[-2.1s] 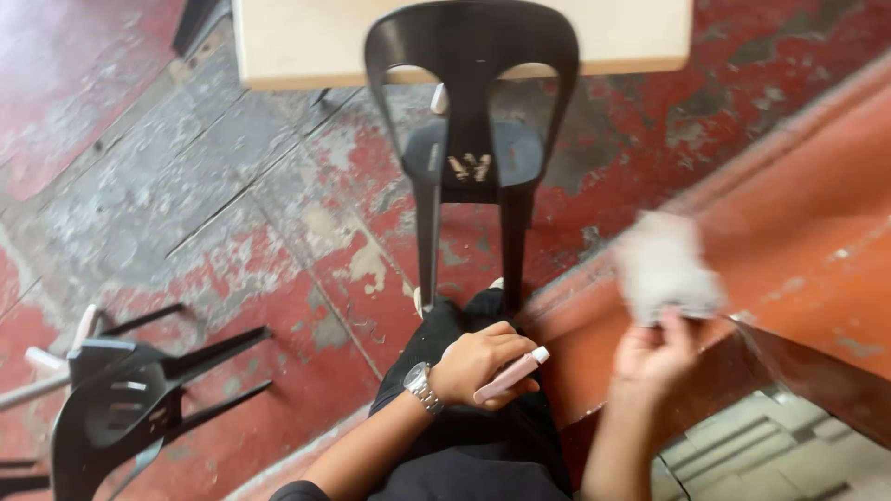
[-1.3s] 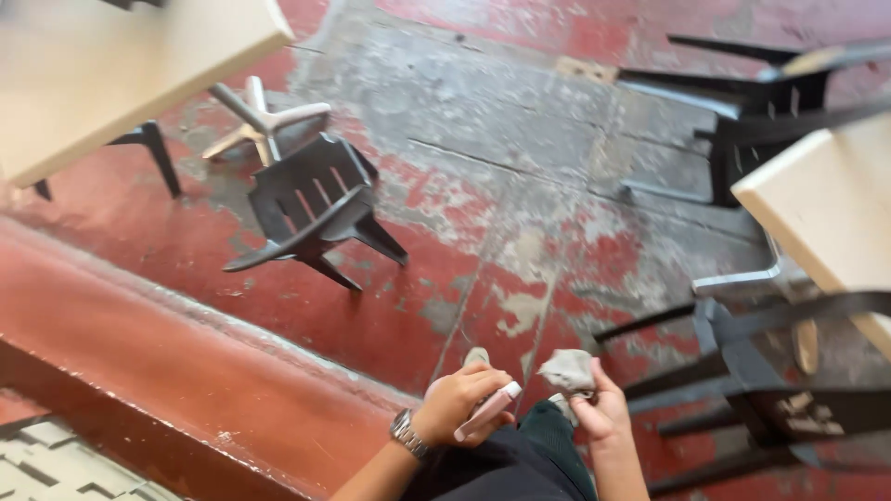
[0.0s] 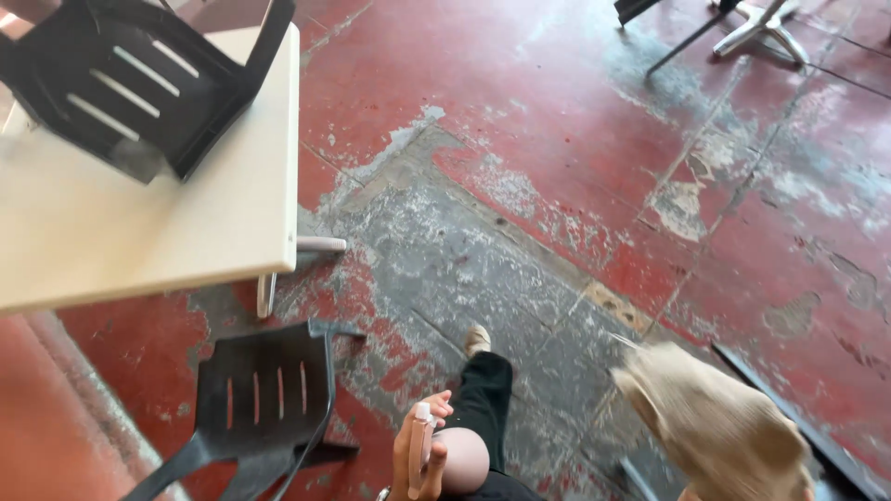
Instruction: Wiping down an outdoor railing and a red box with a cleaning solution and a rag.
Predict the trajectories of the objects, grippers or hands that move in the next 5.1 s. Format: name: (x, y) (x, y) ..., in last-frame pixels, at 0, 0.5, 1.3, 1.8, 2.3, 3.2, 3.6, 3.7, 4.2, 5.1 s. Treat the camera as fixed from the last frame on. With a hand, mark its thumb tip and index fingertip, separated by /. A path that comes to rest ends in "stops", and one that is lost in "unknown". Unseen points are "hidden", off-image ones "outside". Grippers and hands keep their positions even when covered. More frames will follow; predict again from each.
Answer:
pink spray bottle: (445, 456) (537, 103) outside outside outside outside outside outside outside outside
grey-beige rag: (622, 408) (778, 188) outside outside outside outside outside outside outside outside
left hand: (440, 440)/(442, 408) (553, 101)/(549, 87) outside outside outside outside outside outside outside outside

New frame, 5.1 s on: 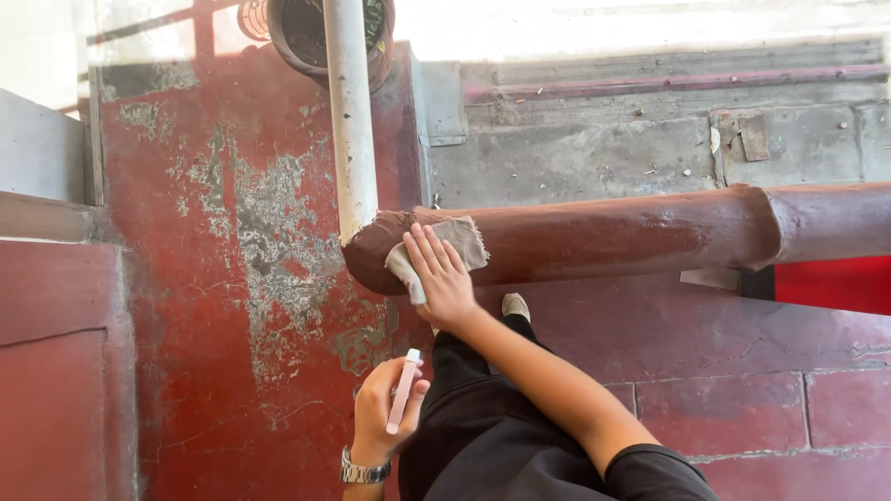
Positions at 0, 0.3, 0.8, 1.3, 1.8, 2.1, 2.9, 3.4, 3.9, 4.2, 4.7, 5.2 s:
pink spray bottle: (404, 394) (433, 380) (441, 381) (433, 377) (455, 372) (454, 367) (653, 324) (740, 273) (790, 252) (849, 285) (839, 303) (829, 300)
grey-beige rag: (441, 250) (692, 236) (405, 222) (745, 231) (462, 291) (588, 275) (726, 341) (775, 212) (779, 223) outside outside (886, 187)
left hand: (427, 379)/(416, 366) (461, 368)/(446, 353) (465, 366)/(453, 352) (459, 360)/(448, 349) (485, 363)/(476, 348) (488, 359)/(482, 344) (699, 333)/(685, 320) (806, 282)/(788, 258) (853, 238)/(827, 219) outside/(876, 242) outside/(868, 269) outside/(857, 262)
right hand: (421, 287)/(412, 239) (664, 253)/(675, 212) (381, 262)/(382, 212) (704, 263)/(728, 224) (462, 320)/(438, 304) (586, 298)/(578, 285) (759, 350)/(724, 345) (742, 241)/(756, 211) (803, 255)/(809, 223) outside outside (885, 196)/(887, 182)

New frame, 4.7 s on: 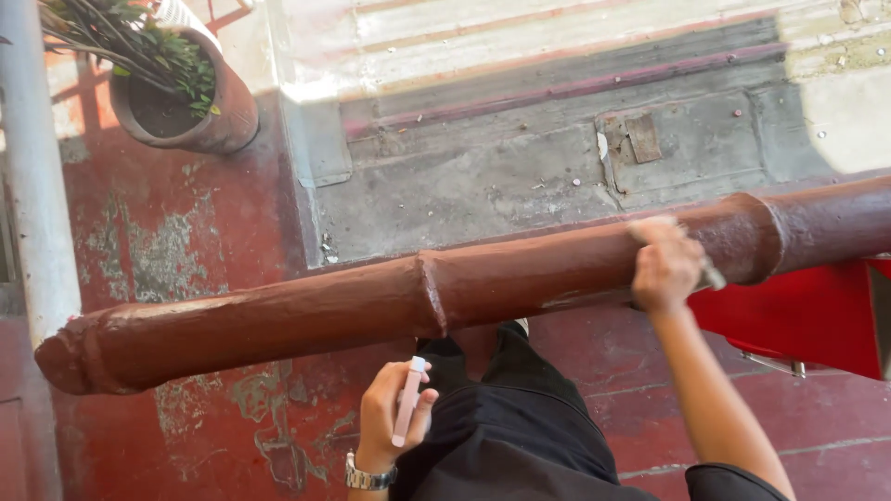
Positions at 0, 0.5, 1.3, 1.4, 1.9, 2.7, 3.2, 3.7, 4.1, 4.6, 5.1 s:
pink spray bottle: (408, 404) (392, 402) (352, 332) (353, 332) (348, 310) stops
grey-beige rag: (689, 257) (523, 258) (509, 309) (506, 310) (481, 315) (478, 308) (480, 317) (501, 343) (515, 329) (511, 316) (515, 298)
left hand: (440, 388)/(425, 369) (413, 390)/(396, 368) (369, 344)/(314, 292) (359, 336)/(318, 302) (373, 318)/(279, 288) (354, 367)/(239, 330) (389, 425)/(308, 411) (498, 341)/(490, 333) (491, 342)/(498, 321) (481, 353)/(484, 350) (417, 407)/(310, 429)
right hand: (644, 249)/(644, 227) (524, 267)/(523, 253) (520, 311)/(518, 300) (516, 312)/(515, 301) (492, 315)/(488, 306) (490, 310)/(485, 301) (494, 308)/(483, 299) (529, 333)/(512, 317) (577, 321)/(553, 304) (561, 349)/(549, 338) (507, 315)/(507, 291)

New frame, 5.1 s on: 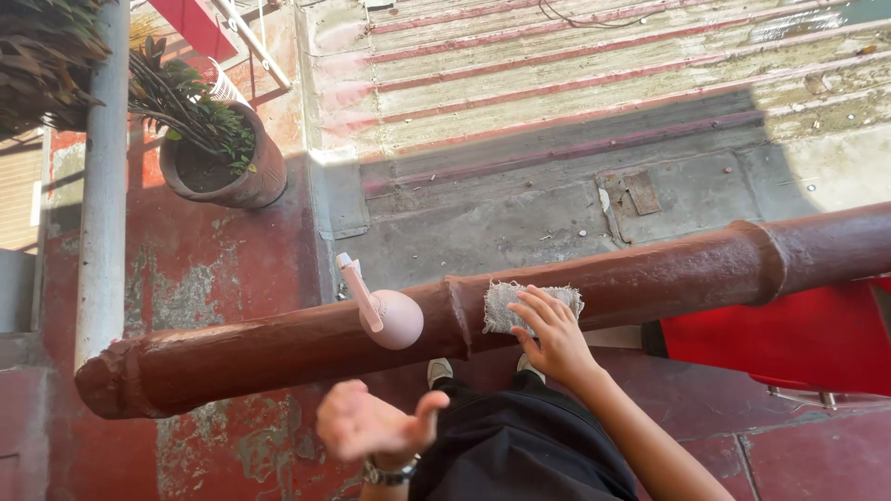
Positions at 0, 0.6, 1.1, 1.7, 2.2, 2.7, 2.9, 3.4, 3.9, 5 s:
pink spray bottle: (387, 315) (409, 338) (391, 431) (388, 419) (389, 421) (427, 428) (441, 424) (399, 438) (321, 470) (298, 492)
grey-beige rag: (526, 306) (541, 310) (581, 295) (569, 300) (590, 307) (652, 298) (640, 296) (480, 290) (351, 368) (366, 329)
left hand: (442, 386)/(351, 390) (440, 315)/(425, 291) (415, 415)/(402, 425) (408, 398)/(400, 393) (413, 403)/(407, 396) (457, 414)/(450, 403) (466, 414)/(459, 402) (402, 426)/(396, 413) (305, 457)/(302, 445) (282, 477)/(280, 463)
right hand: (520, 323)/(519, 299) (511, 342)/(490, 311) (543, 293)/(542, 268) (555, 306)/(552, 277) (563, 306)/(565, 279) (690, 300)/(706, 284) (644, 296)/(675, 290) (484, 315)/(487, 287) (386, 383)/(351, 348) (362, 314)/(376, 305)

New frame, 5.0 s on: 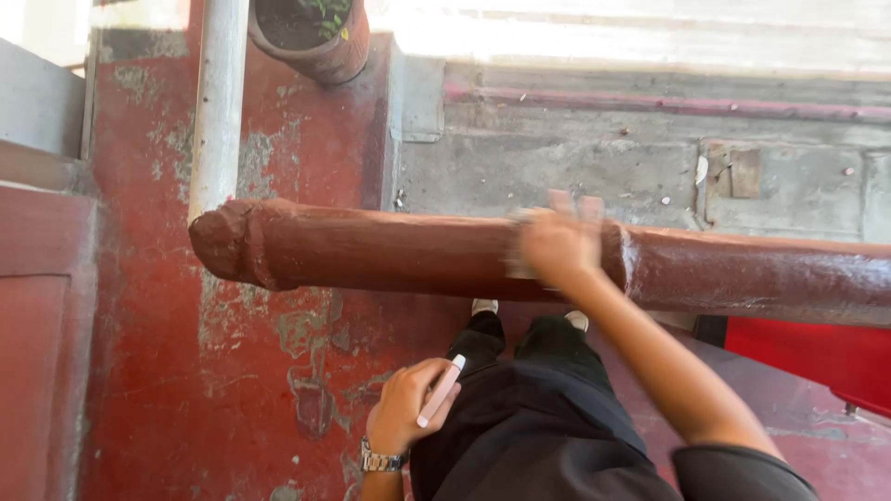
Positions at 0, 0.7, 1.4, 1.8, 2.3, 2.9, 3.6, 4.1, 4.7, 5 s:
pink spray bottle: (439, 394) (448, 390) (539, 371) (659, 385) (758, 422) (763, 449) (787, 452) (720, 421) (830, 382) outside
grey-beige rag: (526, 248) (505, 269) (779, 273) (697, 271) (735, 274) outside (812, 318) (594, 273) outside outside
left hand: (455, 383)/(449, 368) (467, 384)/(464, 366) (556, 379)/(562, 359) (674, 393)/(683, 375) (771, 436)/(778, 419) (770, 459)/(780, 442) (795, 463)/(809, 443) (733, 429)/(739, 409) (850, 386)/(851, 369) outside
right hand: (531, 232)/(541, 224) (517, 301)/(506, 270) (774, 322)/(791, 276) (718, 306)/(719, 269) (724, 295)/(736, 256) (866, 326)/(874, 319) (808, 313)/(805, 309) (612, 270)/(596, 257) outside outside

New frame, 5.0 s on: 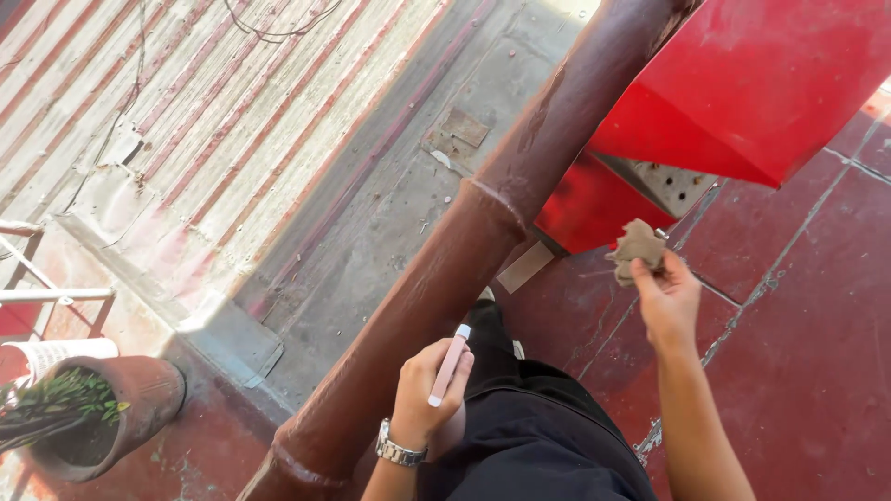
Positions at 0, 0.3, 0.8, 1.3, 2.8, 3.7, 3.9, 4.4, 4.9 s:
pink spray bottle: (447, 385) (429, 305) (427, 261) (432, 250) (748, 268) (648, 263) (657, 265) (642, 279) (669, 290)
grey-beige rag: (638, 252) (595, 182) (481, 177) (481, 169) outside outside (876, 40) (758, 141) (650, 129)
left hand: (463, 354)/(463, 351) (450, 291)/(444, 296) (443, 248)/(441, 249) (446, 236)/(444, 237) (770, 222)/(758, 224) (671, 237)/(665, 238) (678, 239)/(668, 239) (662, 254)/(651, 248) (692, 275)/(679, 260)
right hand: (638, 260)/(641, 245) (583, 202)/(605, 182) (510, 198)/(489, 178) (505, 162)/(479, 149) (870, 86)/outside (890, 53)/(882, 16) (862, 24)/outside (764, 138)/(764, 71) (662, 94)/(642, 43)

